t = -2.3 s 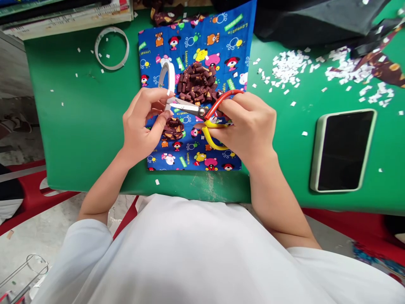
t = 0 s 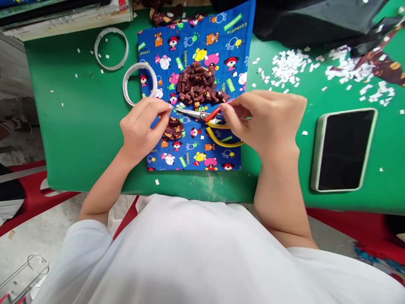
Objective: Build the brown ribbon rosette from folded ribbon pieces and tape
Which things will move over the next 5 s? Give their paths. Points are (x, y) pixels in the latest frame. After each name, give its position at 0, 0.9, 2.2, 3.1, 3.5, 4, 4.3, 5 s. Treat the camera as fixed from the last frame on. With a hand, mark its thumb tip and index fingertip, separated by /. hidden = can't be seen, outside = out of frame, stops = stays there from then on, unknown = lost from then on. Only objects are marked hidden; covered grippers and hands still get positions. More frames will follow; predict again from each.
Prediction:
folded brown ribbon piece: hidden (222, 89) (190, 128) (190, 132) (190, 132) (189, 131) (190, 132) (191, 134)
left hand: (167, 114)/(169, 111) (175, 119)/(178, 120) (190, 130)/(184, 117) (192, 129)/(186, 128) (191, 128)/(186, 129) (190, 129)/(185, 129) (187, 129)/(184, 133) (189, 135)/(186, 139)
right hand: (222, 106)/(231, 114) (224, 99)/(217, 100) (187, 132)/(194, 130) (190, 129)/(191, 137) (189, 131)/(187, 138) (191, 131)/(187, 138) (192, 133)/(188, 138) (191, 133)/(194, 144)

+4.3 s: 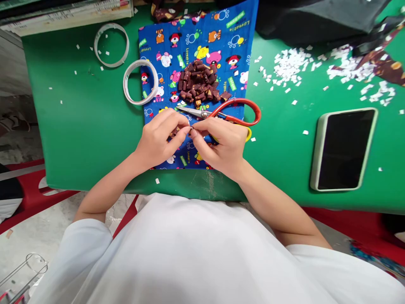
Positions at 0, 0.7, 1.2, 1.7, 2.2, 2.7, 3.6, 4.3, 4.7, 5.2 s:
left hand: (188, 127)/(185, 131) (189, 133)/(187, 137) (190, 131)/(186, 136) (189, 130)/(184, 134) (187, 129)/(185, 135) (188, 128)/(184, 131) (192, 137)/(188, 141) (189, 137)/(188, 142) (189, 138)/(188, 144) (190, 139)/(187, 145)
right hand: (193, 131)/(189, 137) (192, 132)/(195, 142) (196, 132)/(190, 138) (193, 133)/(191, 137) (193, 133)/(190, 137) (195, 132)/(197, 140) (195, 139)/(198, 147) (194, 140)/(199, 148) (195, 141)/(202, 150) (196, 142)/(203, 150)

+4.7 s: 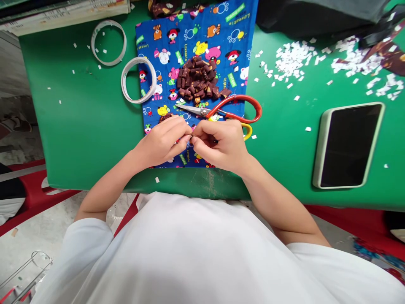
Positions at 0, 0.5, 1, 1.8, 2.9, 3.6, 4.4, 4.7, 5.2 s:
folded brown ribbon piece: (192, 135) (191, 136) (191, 136) (195, 130) (191, 124) (185, 130) (175, 122) stops
left hand: (188, 137)/(187, 142) (189, 138)/(187, 144) (187, 136)/(187, 141) (187, 147)/(178, 154) (186, 121)/(187, 124) (188, 131)/(182, 128) (170, 122)/(170, 121) stops
right hand: (194, 140)/(201, 149) (195, 141)/(203, 148) (193, 141)/(202, 148) (195, 129)/(200, 139) (191, 126)/(191, 129) (194, 129)/(184, 128) (181, 137)/(177, 134) (181, 138)/(175, 130) (174, 141)/(170, 125)

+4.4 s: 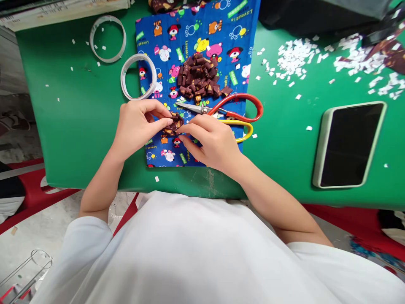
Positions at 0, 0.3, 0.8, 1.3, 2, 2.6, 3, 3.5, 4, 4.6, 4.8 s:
white tape roll: (139, 78) (139, 78) (139, 78) (138, 77) (149, 65) (168, 75) (171, 75) (171, 76) (173, 74) (168, 73) (167, 70)
scissors with red and yellow handles: (208, 111) (208, 111) (208, 111) (208, 111) (208, 113) (216, 103) (211, 107) stops
left hand: (171, 121)/(170, 119) (169, 120)/(168, 120) (169, 118)/(168, 119) (156, 100)/(145, 97) (158, 90)/(151, 82) (169, 105)/(169, 80) (171, 111)/(174, 81) (171, 110)/(174, 84) (169, 110)/(175, 87) (168, 108)/(174, 94) (168, 107)/(178, 98)
right hand: (181, 135)/(178, 133) (181, 136)/(175, 129) (174, 139)/(170, 124) (183, 133)/(179, 122) (212, 120)/(219, 114) (206, 116)/(223, 105) (199, 122)/(219, 106) (209, 113)/(222, 116) (213, 112)/(217, 117) stops

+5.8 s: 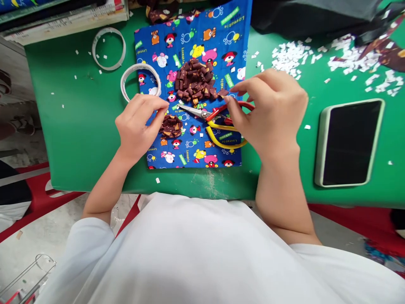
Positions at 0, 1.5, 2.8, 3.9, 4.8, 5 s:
folded brown ribbon piece: (223, 94) (189, 122) (186, 125) (186, 126) (187, 133) (187, 133)
left hand: (165, 108)/(167, 109) (185, 125)/(185, 125) (183, 125)/(182, 125) (184, 127)/(182, 130) (183, 133)/(180, 141) (184, 133)/(180, 140)
right hand: (228, 98)/(229, 97) (190, 127)/(191, 124) (186, 133)/(181, 139) (188, 127)/(186, 131) (182, 135)/(190, 143) (183, 136)/(191, 143)

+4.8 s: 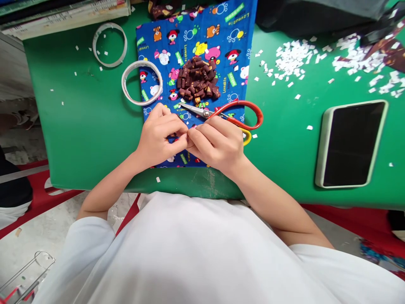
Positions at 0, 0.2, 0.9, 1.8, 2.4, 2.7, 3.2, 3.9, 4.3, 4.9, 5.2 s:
right hand: (184, 134)/(191, 143) (184, 135)/(192, 142) (192, 132)/(193, 139) (194, 132)/(193, 139) (193, 134)/(193, 143) (193, 134)/(194, 143) (193, 136)/(193, 143) stops

